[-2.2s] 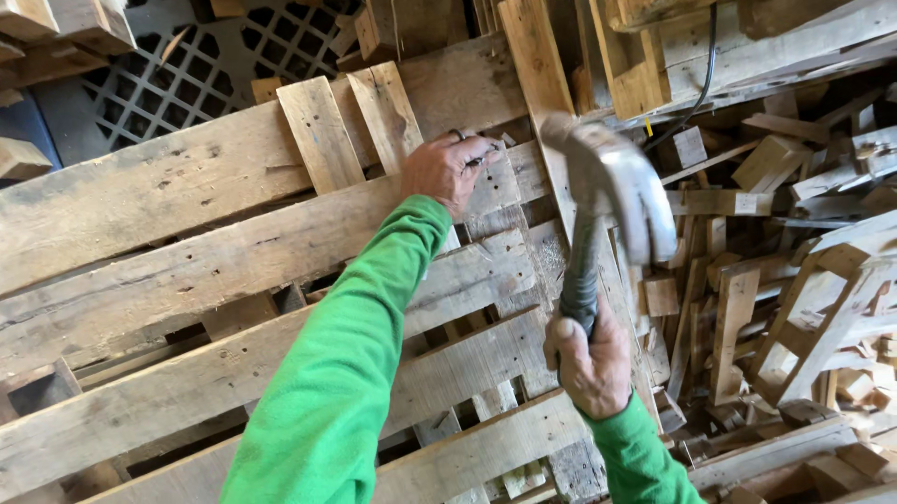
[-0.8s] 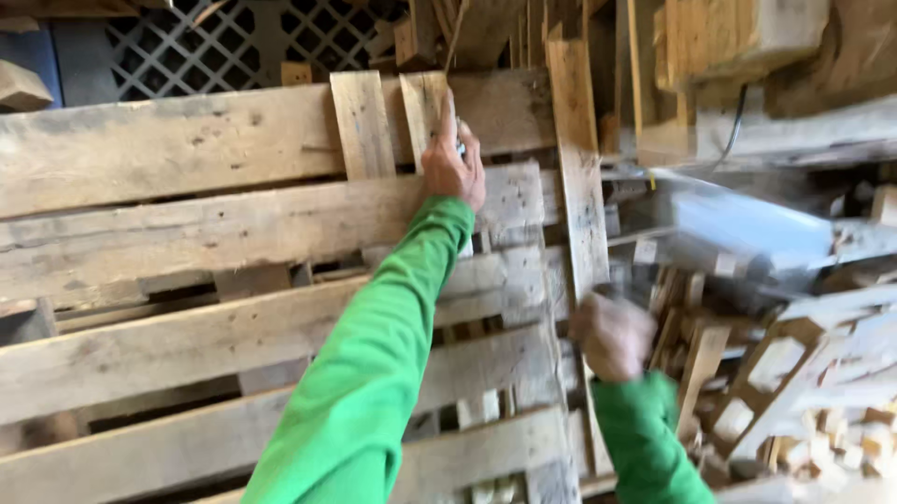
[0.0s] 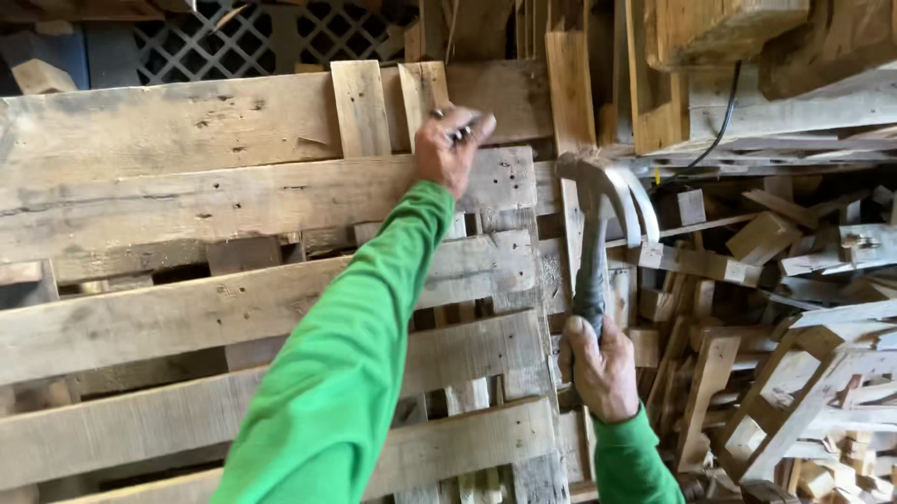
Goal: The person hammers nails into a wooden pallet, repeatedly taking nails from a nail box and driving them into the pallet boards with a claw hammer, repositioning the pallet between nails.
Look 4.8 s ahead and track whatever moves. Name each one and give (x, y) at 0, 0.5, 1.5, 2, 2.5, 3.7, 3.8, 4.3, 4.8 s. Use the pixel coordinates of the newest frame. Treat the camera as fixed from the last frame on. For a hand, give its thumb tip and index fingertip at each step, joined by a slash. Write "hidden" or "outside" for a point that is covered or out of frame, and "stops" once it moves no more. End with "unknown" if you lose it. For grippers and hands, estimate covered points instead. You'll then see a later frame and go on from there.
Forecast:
claw hammer: (593, 252) (595, 250) (707, 252) (631, 231) (640, 231) (664, 241) (592, 260) (565, 271) (543, 242)
handful of nails: (457, 132) (486, 180) (495, 177) (452, 127) (448, 133) (440, 131) (445, 138) (478, 169) (483, 176)
left hand: (489, 123)/(481, 121) (509, 182)/(509, 170) (515, 179)/(517, 161) (461, 113)/(463, 99) (454, 115)/(450, 96) (460, 124)/(462, 132) (468, 127)/(467, 132) (504, 172)/(502, 157) (504, 180)/(499, 167)
right hand: (577, 325)/(570, 339) (577, 322)/(563, 336) (651, 319)/(630, 335) (603, 296)/(591, 320) (609, 289)/(594, 315) (620, 316)/(592, 320) (570, 304)/(559, 320) (553, 315)/(550, 333) (547, 306)/(543, 332)

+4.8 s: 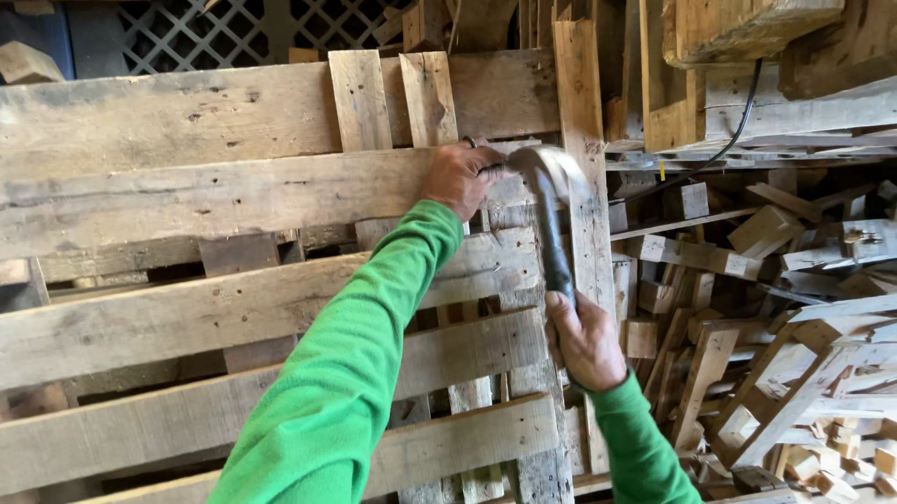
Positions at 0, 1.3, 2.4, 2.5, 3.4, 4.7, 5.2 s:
claw hammer: (551, 238) (601, 229) (317, 327) (290, 309) (117, 223) (596, 277) (360, 274)
wooden slatted pallet: (256, 340) (256, 340) (256, 340) (256, 340) (219, 318) (317, 333) (177, 334)
handful of nails: (489, 168) hidden outside outside outside hidden outside
left hand: (510, 173)/(506, 159) (438, 83)/(443, 77) outside outside outside outside outside
right hand: (555, 303)/(550, 329) (585, 284)/(573, 307) (325, 368)/(339, 388) (299, 361)/(314, 383) (129, 253)/(133, 300) (609, 276)/(585, 298) (459, 278)/(442, 295)

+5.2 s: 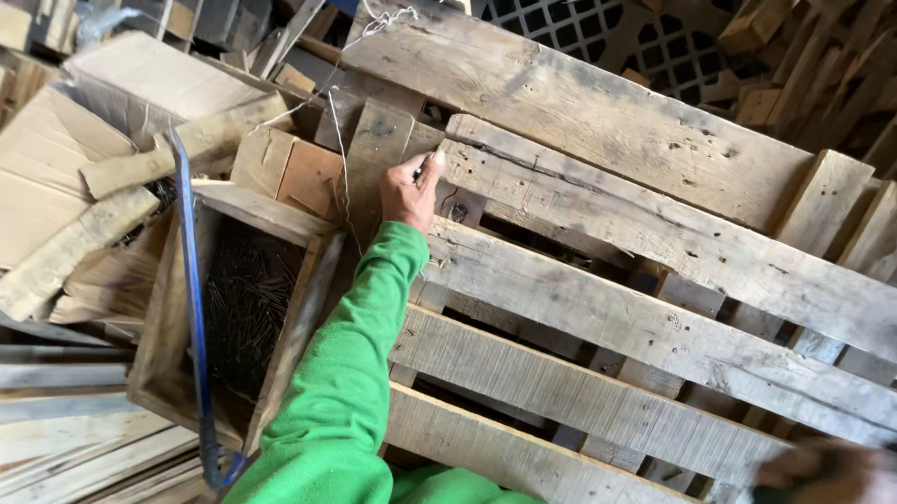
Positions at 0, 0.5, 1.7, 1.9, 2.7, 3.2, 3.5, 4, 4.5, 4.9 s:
claw hammer: (743, 374) (535, 248) (536, 248) (535, 246) (540, 226) (560, 185) (571, 197) (557, 244) (547, 247) (540, 228)
wooden slatted pallet: (659, 371) (614, 343) (614, 343) (614, 343) (614, 343) (614, 343) (614, 343) (586, 304) (612, 332) (623, 336)
handful of nails: (419, 171) (427, 165) (418, 139) (423, 113) (465, 123) (472, 123) (462, 115) (410, 104) (452, 104) (473, 99)
left hand: (440, 152)/(440, 159) (452, 153)/(432, 171) (411, 122)/(421, 135) (439, 113)/(446, 128) (481, 120)/(473, 110) (482, 122)/(479, 108) (469, 110)/(465, 115) (421, 98)/(434, 99) (462, 96)/(463, 96) (480, 95)/(483, 102)
right hand: (863, 443)/(809, 437) (526, 300)/(530, 307) (530, 301)/(526, 303) (530, 301)/(526, 311) (531, 287)/(529, 298) (529, 244)/(536, 253) (557, 256)/(561, 275) (542, 292)/(545, 314) (538, 296)/(538, 311) (536, 284)/(535, 298)

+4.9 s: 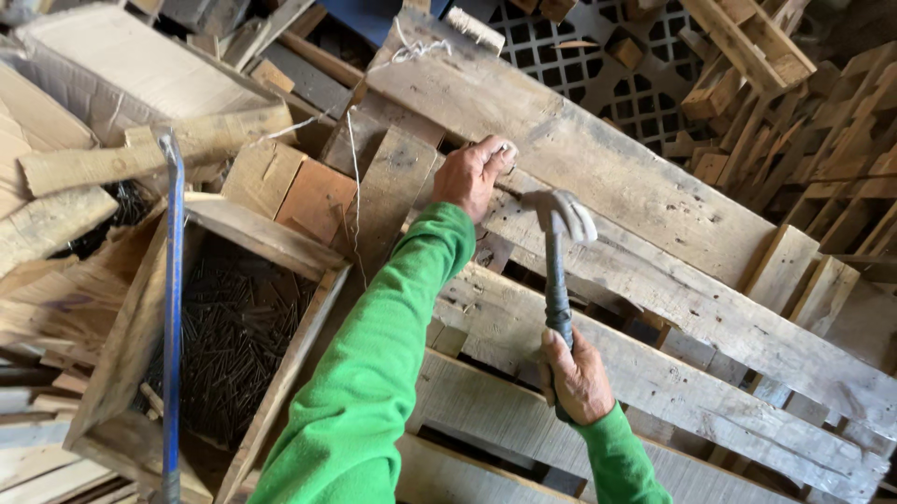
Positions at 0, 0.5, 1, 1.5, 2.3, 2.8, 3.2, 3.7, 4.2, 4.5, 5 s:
claw hammer: (555, 280) (575, 298) (631, 233) (600, 275) (659, 224) (663, 209) (563, 254) (592, 295) (589, 308) (602, 297) (755, 335)
handful of nails: (502, 150) (488, 164) (488, 164) (478, 159) hidden hidden hidden (422, 191) (472, 191) (485, 192) (469, 201)
left hand: (512, 148)/(509, 153) (497, 164)/(501, 172) (499, 166)/(501, 168) (485, 157)/(489, 155) (466, 133)/(464, 135) (467, 130)/(464, 134) (462, 137)/(452, 123) (448, 169)/(448, 171) (489, 194)/(487, 182) (497, 196)/(496, 184) (463, 204)/(454, 182)
right hand: (551, 335)/(544, 346) (584, 341)/(568, 360) (645, 278)/(614, 308) (597, 336)/(578, 349) (651, 292)/(629, 324) (654, 279)/(637, 322) (573, 291)/(575, 315) (596, 340)/(588, 369) (588, 360)/(588, 389) (589, 365)/(575, 365) (651, 389)/(627, 362)

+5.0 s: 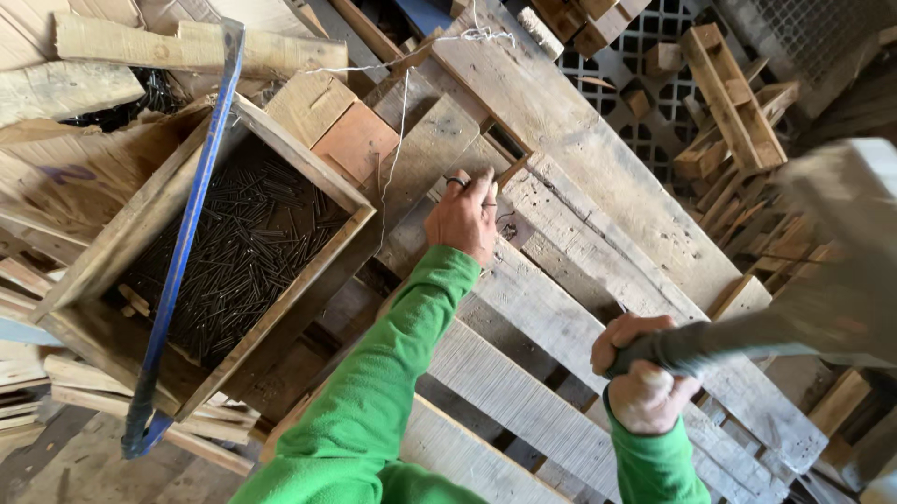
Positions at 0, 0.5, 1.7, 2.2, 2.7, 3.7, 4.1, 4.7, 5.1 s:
claw hammer: (743, 333) (807, 352) (592, 275) (602, 306) (578, 334) (636, 306) (585, 294) (751, 302) (579, 303)
handful of nails: (496, 188) (480, 192) (459, 181) (489, 184) (525, 187) (517, 203) (454, 160) (460, 160) (464, 160)
left hand: (492, 188)/(489, 166) (506, 196)/(487, 194) (464, 177)/(452, 179) (485, 187)/(478, 184) (540, 187)/(539, 196) (532, 196)/(537, 186) (466, 156)/(460, 151) (477, 149)/(469, 150) (474, 153)/(465, 155)
right hand: (649, 365)/(624, 346) (711, 353)/(665, 341) (572, 296)/(564, 332) (594, 364)/(572, 386) (572, 386)/(556, 412) (623, 373)/(595, 377) (584, 340)/(573, 365) (691, 375)/(654, 382) (575, 338)/(560, 365)

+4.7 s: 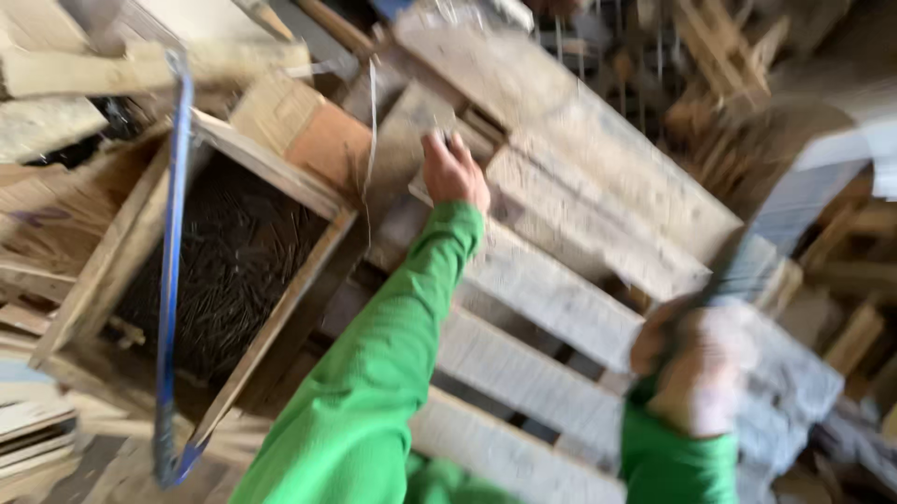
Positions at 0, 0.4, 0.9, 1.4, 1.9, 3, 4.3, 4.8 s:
claw hammer: (750, 252) (576, 274) (595, 279) (583, 298) (590, 290) (667, 251) (629, 304) (487, 390)
handful of nails: (438, 143) (443, 142) (441, 199) (438, 241) (515, 158) hidden hidden hidden
left hand: (454, 128)/(446, 131) (452, 133)/(443, 136) (434, 181)/(437, 176) (444, 243)/(455, 229) (531, 159)/(528, 157) (475, 124)/(472, 102) (449, 191)/(439, 172) (250, 251)/(246, 224)
right hand: (695, 333)/(659, 344) (575, 310)/(564, 338) (588, 321)/(568, 349) (574, 340)/(558, 355) (573, 331)/(564, 349) (647, 309)/(620, 335) (597, 336)/(572, 354) (485, 447)/(489, 455)

